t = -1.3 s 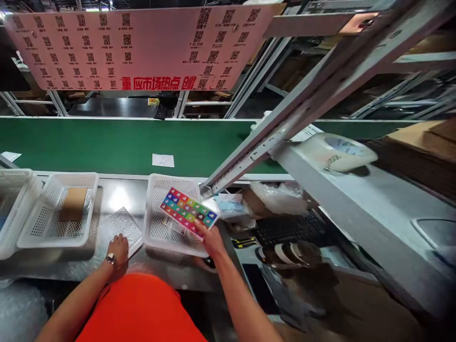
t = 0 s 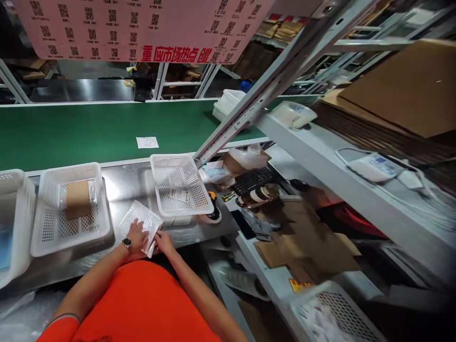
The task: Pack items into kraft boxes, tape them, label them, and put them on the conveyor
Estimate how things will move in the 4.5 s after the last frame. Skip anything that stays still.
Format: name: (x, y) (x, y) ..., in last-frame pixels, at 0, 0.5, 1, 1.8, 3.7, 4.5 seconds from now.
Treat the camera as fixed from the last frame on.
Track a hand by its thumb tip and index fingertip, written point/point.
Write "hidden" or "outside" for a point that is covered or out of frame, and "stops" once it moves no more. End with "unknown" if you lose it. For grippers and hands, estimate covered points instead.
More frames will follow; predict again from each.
white bubble mailer: (140, 226) (140, 227) (140, 228) (141, 228) (135, 234) (135, 234)
left hand: (146, 237)/(149, 234) (144, 242)/(151, 230) (144, 244)/(151, 231) (151, 255)/(153, 222) (149, 255)/(142, 216) (146, 254)/(143, 229)

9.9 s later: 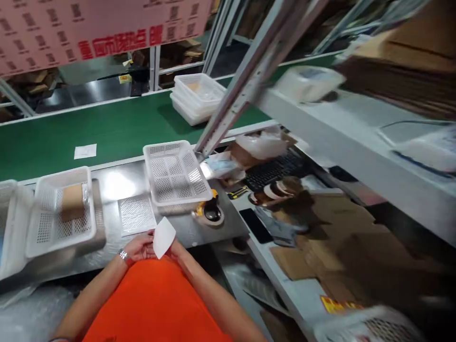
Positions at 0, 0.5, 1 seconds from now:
white shipping label: (164, 237) (138, 219) (136, 218)
right hand: (154, 232)/(151, 234) (142, 225)/(145, 232) (141, 220)/(139, 217)

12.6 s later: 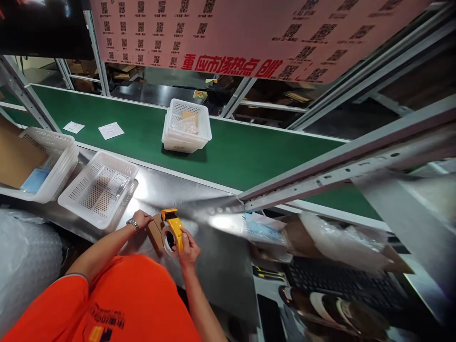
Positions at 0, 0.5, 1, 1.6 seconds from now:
yellow tape dispenser: (172, 232) (166, 231) stops
right hand: (183, 232)/(178, 229) (175, 233)/(171, 231) (175, 237)/(171, 234) (164, 239)/(166, 230)

